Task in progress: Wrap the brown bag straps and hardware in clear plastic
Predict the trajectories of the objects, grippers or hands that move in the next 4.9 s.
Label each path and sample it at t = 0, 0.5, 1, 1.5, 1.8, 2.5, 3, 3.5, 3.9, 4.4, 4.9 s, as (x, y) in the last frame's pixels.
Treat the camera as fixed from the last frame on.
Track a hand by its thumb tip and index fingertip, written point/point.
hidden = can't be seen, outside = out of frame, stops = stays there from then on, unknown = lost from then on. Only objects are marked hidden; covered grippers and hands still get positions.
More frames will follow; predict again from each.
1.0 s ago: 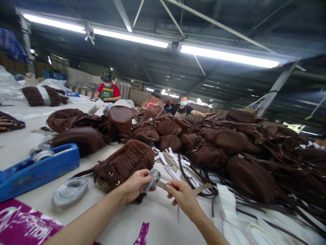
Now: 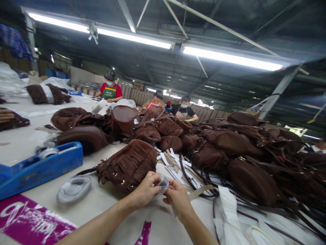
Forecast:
plastic-wrapped coiled strap: (162, 184) (162, 182) (162, 178) (162, 181) (160, 180) (159, 181) (159, 180) (156, 183) (156, 185) (152, 187) (153, 188)
paper strip: (173, 207) (166, 188) (164, 184) (168, 202) (163, 190) (160, 182) (159, 180) (156, 181) (158, 184) (156, 186) (159, 189)
left hand: (161, 190)/(163, 190) (161, 191)/(161, 186) (161, 188)/(163, 185) (161, 185)/(161, 186) (159, 185)/(160, 182) (161, 188)/(158, 186) (161, 186)/(161, 186) (161, 187)/(158, 187) (160, 186)/(159, 187) (159, 186)/(158, 184) (161, 188)/(159, 184)
right hand: (160, 188)/(161, 184) (162, 186)/(161, 182) (163, 181)/(163, 180) (164, 182)/(165, 181) (168, 194)/(167, 185) (163, 185)/(164, 190) (162, 183)/(161, 176) (159, 182)/(157, 186) (160, 182)/(158, 188) (159, 183)/(157, 188) (163, 191)/(159, 193)

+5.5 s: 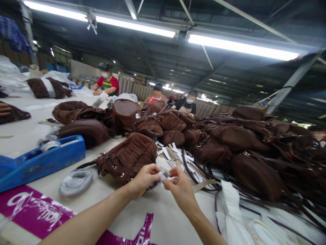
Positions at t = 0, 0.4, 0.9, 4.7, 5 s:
plastic-wrapped coiled strap: (162, 175) (163, 174) (162, 174) (167, 181) (167, 182)
paper strip: (163, 176) (164, 175) (162, 173) (169, 178) (170, 179)
left hand: (164, 178)/(161, 175) (164, 176)/(163, 174) (163, 174)/(162, 173) (172, 182)/(166, 177) (171, 183)/(166, 179)
right hand: (164, 179)/(169, 175) (163, 179)/(172, 176) (163, 177)/(169, 172) (230, 228)/(233, 236) (173, 187)/(177, 195)

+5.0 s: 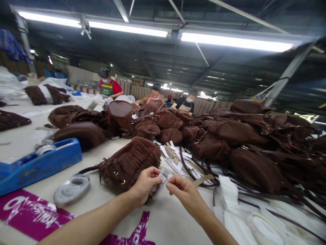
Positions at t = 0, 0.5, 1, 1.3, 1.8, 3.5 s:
left hand: (165, 180)/(161, 176) (165, 181)/(162, 178) (165, 179)/(161, 177) (165, 179)/(160, 176) (166, 181)/(162, 180) (172, 213)/(179, 193)
right hand: (166, 184)/(170, 192) (165, 180)/(170, 190) (171, 186)/(171, 185) (168, 181)/(171, 183) (162, 177)/(168, 184) (171, 183)/(172, 185)

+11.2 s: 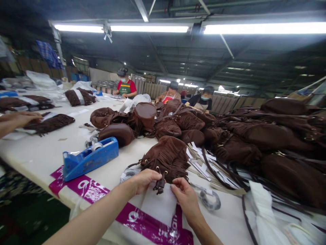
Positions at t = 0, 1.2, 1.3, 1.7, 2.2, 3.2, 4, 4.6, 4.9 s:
translucent wrapping sheet: (159, 203) (162, 196) (162, 195) (159, 198) (158, 195) (165, 203) (161, 203) (163, 202) (160, 203)
left hand: (165, 179)/(162, 182) (160, 187)/(160, 184) (160, 186)/(160, 183) (162, 186)/(159, 185) (155, 185)/(160, 185) (165, 185)/(163, 189) (159, 190)/(158, 192) (159, 193)/(160, 190) (166, 189)/(161, 192)
right hand: (172, 185)/(174, 184) (166, 183)/(162, 181) (174, 180)/(163, 181) (163, 184)/(167, 188) (159, 185)/(160, 183) (162, 193)/(161, 187) (159, 196)/(160, 186) (161, 195)/(164, 188) (159, 194)/(162, 188)

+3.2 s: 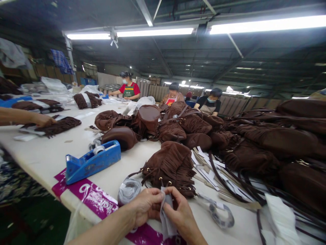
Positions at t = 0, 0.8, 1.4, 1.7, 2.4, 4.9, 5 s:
translucent wrapping sheet: (167, 214) (163, 214) (165, 214) (162, 214) (167, 207) (168, 197) (169, 199)
left hand: (167, 195)/(165, 199) (161, 200)/(160, 201) (160, 203)/(161, 201) (168, 199)/(163, 201) (169, 198)/(166, 202) (170, 203)/(168, 205) (172, 206)/(171, 206)
right hand: (164, 203)/(163, 196) (161, 206)/(162, 195) (162, 205)/(167, 197) (161, 204)/(164, 198) (170, 198)/(173, 187) unknown

